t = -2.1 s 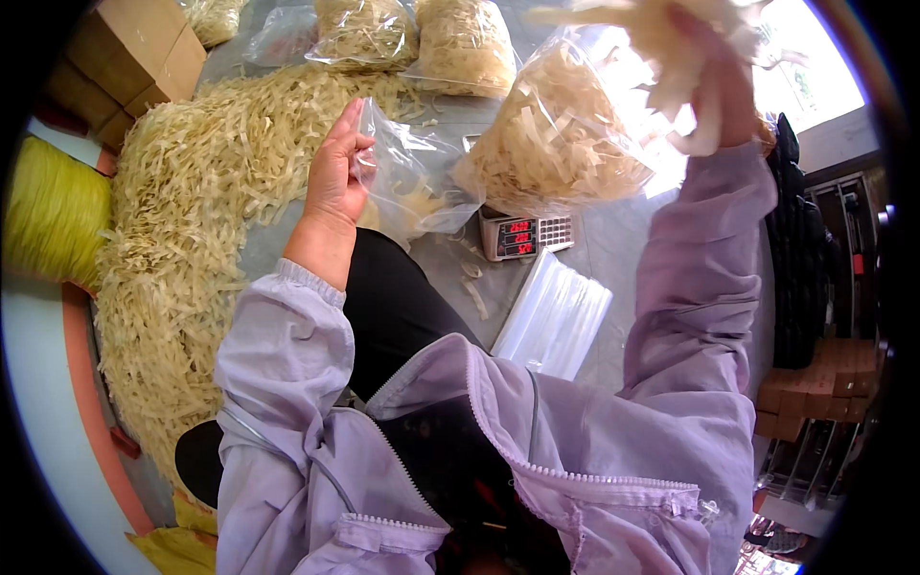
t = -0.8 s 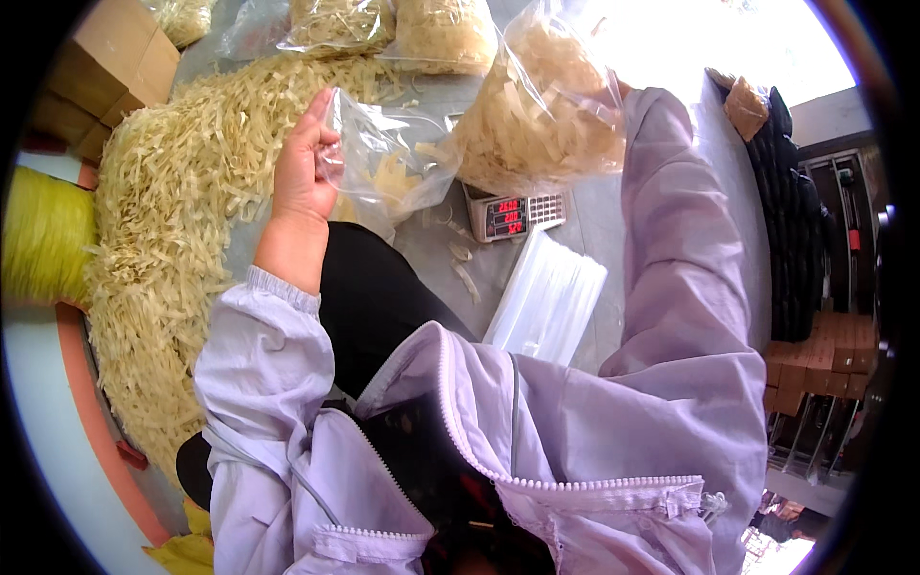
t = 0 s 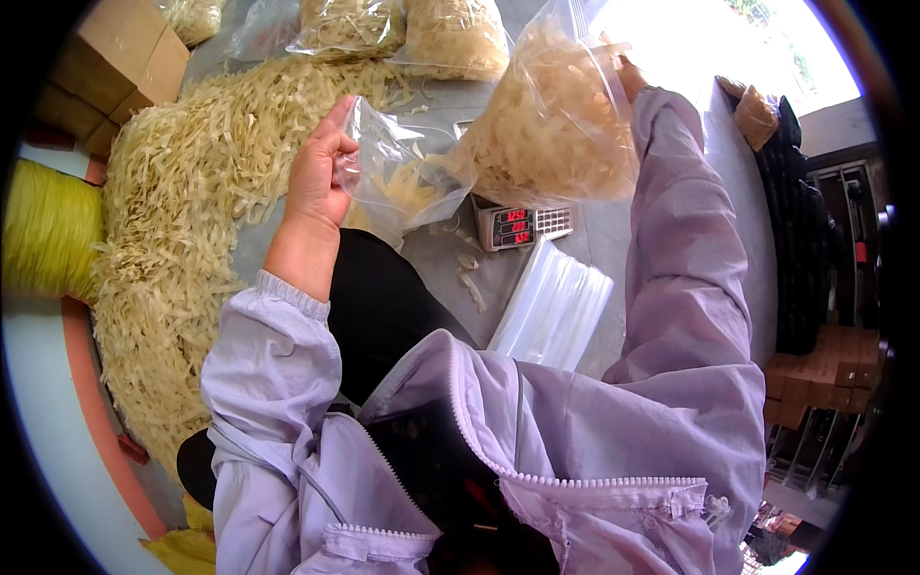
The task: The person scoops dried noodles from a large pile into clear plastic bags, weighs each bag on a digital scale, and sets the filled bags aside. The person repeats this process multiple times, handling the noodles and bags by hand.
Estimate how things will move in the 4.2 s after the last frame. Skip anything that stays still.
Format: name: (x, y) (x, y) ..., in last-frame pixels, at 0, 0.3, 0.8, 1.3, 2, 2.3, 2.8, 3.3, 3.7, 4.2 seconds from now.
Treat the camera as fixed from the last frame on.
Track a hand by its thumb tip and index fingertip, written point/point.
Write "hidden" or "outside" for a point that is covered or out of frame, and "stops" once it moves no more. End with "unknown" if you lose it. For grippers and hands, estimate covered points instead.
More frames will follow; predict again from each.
clear plastic bag partly filled with noodles: (402, 175) (399, 175) (400, 176) (410, 158) (375, 187) (382, 186) (382, 182) (393, 183) (387, 185) (384, 184)
stack of empty clear plastic bags: (553, 309) (553, 309) (553, 309) (563, 309) (570, 310) (587, 328) stops
handful of dried noodles: hidden (648, 62) (729, 61) hidden hidden hidden hidden hidden hidden hidden
handful of dried noodles: hidden hidden hidden hidden hidden hidden hidden hidden (691, 61) (410, 87)
left hand: (352, 144)/(352, 101) (348, 146)/(348, 104) (352, 146)/(352, 100) (378, 145)/(378, 89) (317, 161)/(309, 121) (322, 161)/(313, 124) (335, 157)/(328, 121) (346, 155)/(340, 118) (339, 154)/(330, 118) (330, 148)/(314, 105)
right hand: (600, 80)/(610, 51) (633, 76)/(632, 57) (721, 35)/(705, 3) (385, 174)/(394, 151) (513, 345)/(510, 320) (619, 260)/(609, 256) (564, 173)/(555, 113) (580, 119)/(579, 96) (685, 37)/(677, 29) (393, 83)/(399, 78)

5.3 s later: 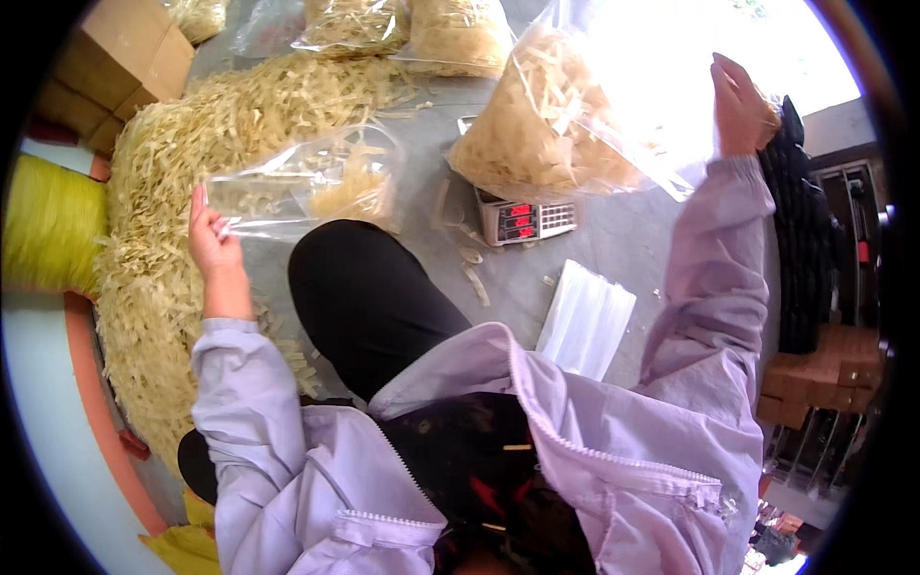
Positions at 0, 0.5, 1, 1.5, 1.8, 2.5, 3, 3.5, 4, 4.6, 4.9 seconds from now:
clear plastic bag full of dried noodles: (546, 125) (573, 123) (535, 120) (319, 144) (258, 262) (299, 343) (288, 346) (303, 342) (295, 329) (272, 323) (277, 315)
clear plastic bag partly filled with noodles: (333, 184) (234, 211) (216, 246) (216, 246) (216, 246) (216, 246) (216, 246) (216, 246) hidden hidden hidden
left hand: (218, 199)/(208, 172) (165, 186)/(151, 175) (490, 44)/(469, 36) (186, 162)/(205, 157) (162, 397)/(185, 393) (268, 467)/(299, 476) (210, 428)/(218, 431) (235, 420)/(250, 427) (262, 404)/(281, 417) (283, 389)/(299, 407) (270, 387)/(287, 403)
right hand: (713, 67)/(718, 55) (695, 98)/(692, 114) (646, 53)/(640, 83) outside (202, 28)/(236, 68) (233, 385)/(220, 353) (298, 326)/(324, 285) (235, 332)/(274, 345) (227, 328)/(264, 341) (394, 461)/(392, 443) (397, 464)/(421, 438)

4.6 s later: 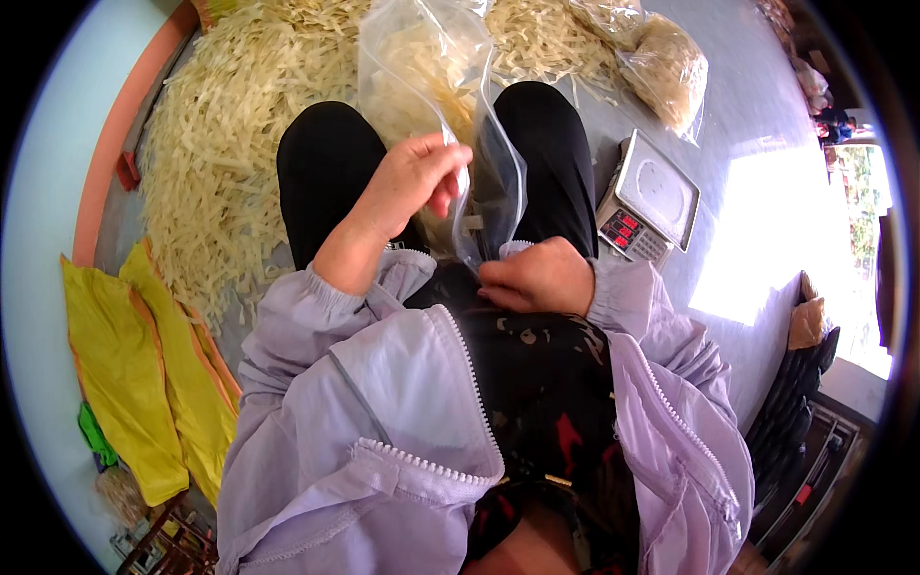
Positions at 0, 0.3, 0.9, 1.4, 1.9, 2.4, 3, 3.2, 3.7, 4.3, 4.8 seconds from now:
left hand: (465, 152)/(459, 180) (455, 140)/(451, 167) (462, 147)/(456, 171) (446, 138)/(443, 162) (450, 144)/(452, 172) (452, 152)/(448, 179) (458, 156)/(459, 184) (462, 158)/(463, 184) (500, 288)/(476, 278) (514, 304)/(494, 294) (511, 288)/(525, 286)
right hand: (489, 300)/(499, 282) (498, 301)/(538, 290) (506, 292)/(515, 292) (502, 291)/(509, 287) (502, 297)/(513, 294) (495, 278)/(505, 277) (490, 257)/(501, 262) (493, 248)/(502, 253) (492, 237)/(501, 247) (480, 148)/(495, 157) (443, 37)/(453, 48)

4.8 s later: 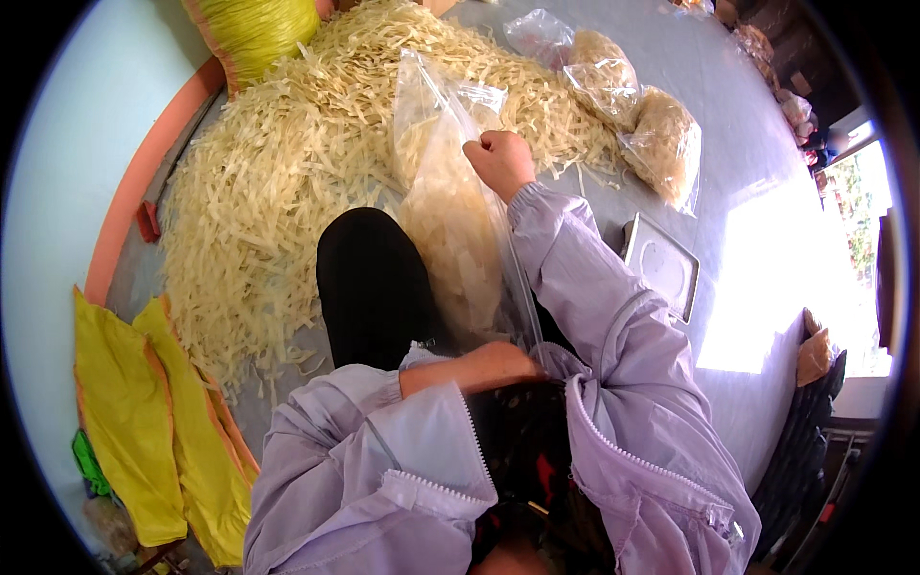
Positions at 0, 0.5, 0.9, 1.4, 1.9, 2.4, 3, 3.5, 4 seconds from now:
clear plastic bag full of dried noodles: (451, 230) (451, 233) (452, 232) (471, 247) (648, 88) (652, 102) stops
left hand: (532, 383)/(544, 380) (525, 373)/(532, 370) (522, 372)/(530, 367) (423, 268)/(407, 233) (401, 273)/(403, 265) (412, 273)/(415, 265) (267, 343)/(263, 337) (304, 209)/(307, 213) (340, 352)/(345, 357)
right hand: (472, 149)/(480, 157) (457, 114)/(463, 121) (467, 233)/(489, 240) (526, 196)/(531, 229) (719, 22)/(715, 21) (657, 128)/(654, 131) (464, 286)/(475, 295) (330, 200)/(329, 206) (499, 318)/(507, 325)

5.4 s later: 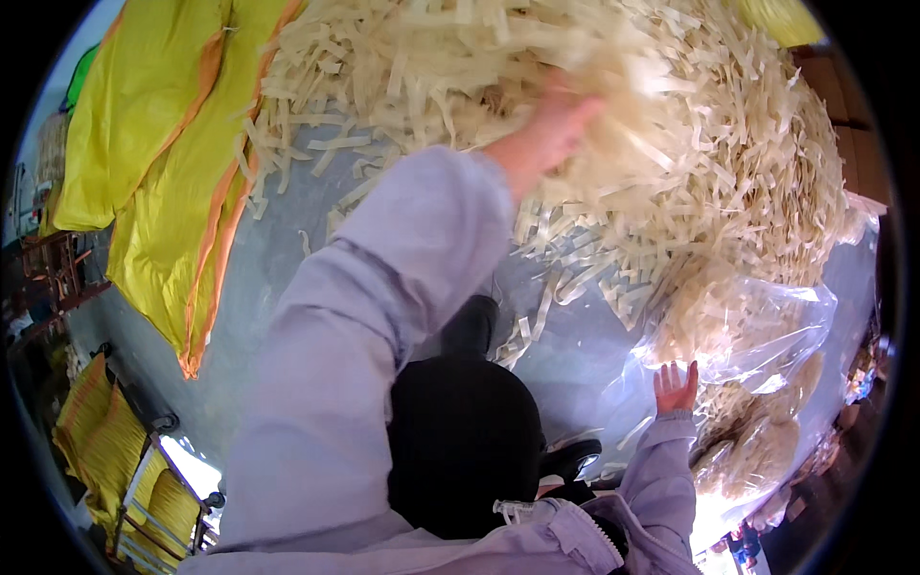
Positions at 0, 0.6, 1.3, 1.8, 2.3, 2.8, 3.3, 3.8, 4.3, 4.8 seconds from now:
clear plastic bag partly filled with noodles: (726, 328) (726, 328) (726, 328) (726, 328) (669, 282) (665, 304) (586, 326) (562, 278) (554, 261) (546, 268)
left hand: (601, 102)/(581, 84) (272, 124)/(267, 128) (340, 229)/(309, 230) (581, 271)/(580, 221) (655, 376)/(651, 354) (689, 362)/(713, 300) (572, 422)/(622, 355) (358, 152)/(393, 176) (530, 162)/(574, 152) (519, 150)/(548, 143)
right hand: (697, 365)/(689, 362) (682, 358)/(676, 361) (676, 369)/(672, 365) (770, 361)/(779, 359) (722, 374)/(779, 362) (764, 525)/(774, 503) (677, 454)/(720, 426) (775, 384)/(750, 375) (694, 288)/(686, 271) (610, 297)/(603, 253)

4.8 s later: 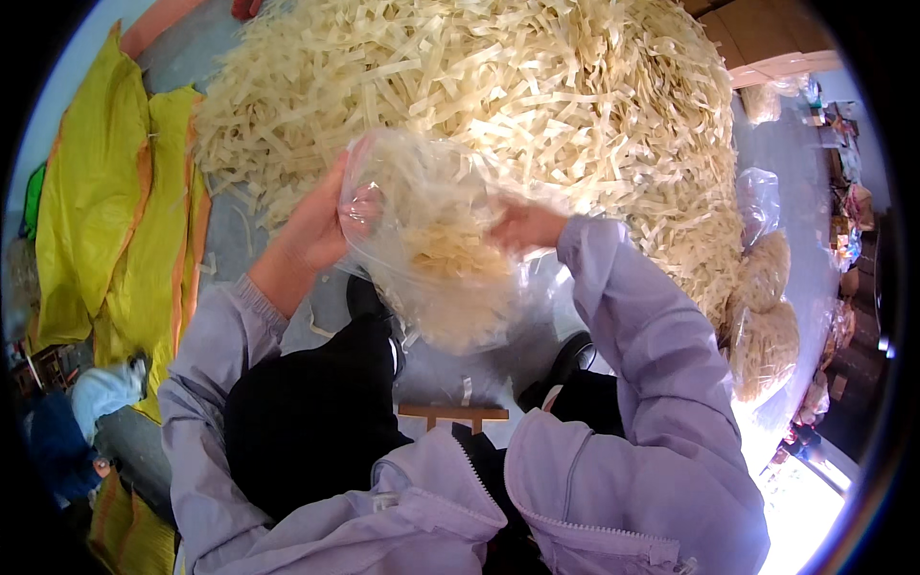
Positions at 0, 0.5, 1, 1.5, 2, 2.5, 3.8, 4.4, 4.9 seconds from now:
clear plastic bag partly filled with noodles: (443, 247) (462, 271) (458, 270) (443, 258) (439, 262) (441, 259) (444, 283) (448, 278) (439, 261)
handful of dried noodles: hidden (492, 153) (468, 140) (446, 235) hidden hidden hidden hidden hidden
handful of dried noodles: hidden hidden hidden hidden (574, 180) (531, 124) hidden hidden hidden
handful of dried noodles: hidden hidden hidden hidden hidden hidden (431, 134) (468, 137) (435, 260)
left hand: (348, 156)/(375, 143) (358, 190)/(379, 189) (355, 189)/(375, 185) (374, 164)/(395, 149) (349, 179)/(365, 164) (354, 172)/(371, 157) (338, 205)/(361, 194) (344, 184)/(370, 168) (355, 170)/(388, 164)
right hand: (489, 243)/(478, 213) (514, 135)/(515, 141) (498, 82)/(475, 82) (446, 245)/(438, 221) (605, 165)/(584, 169) (574, 104)/(561, 96) (443, 183)/(413, 155) (482, 176)/(468, 151) (458, 318)/(435, 302)

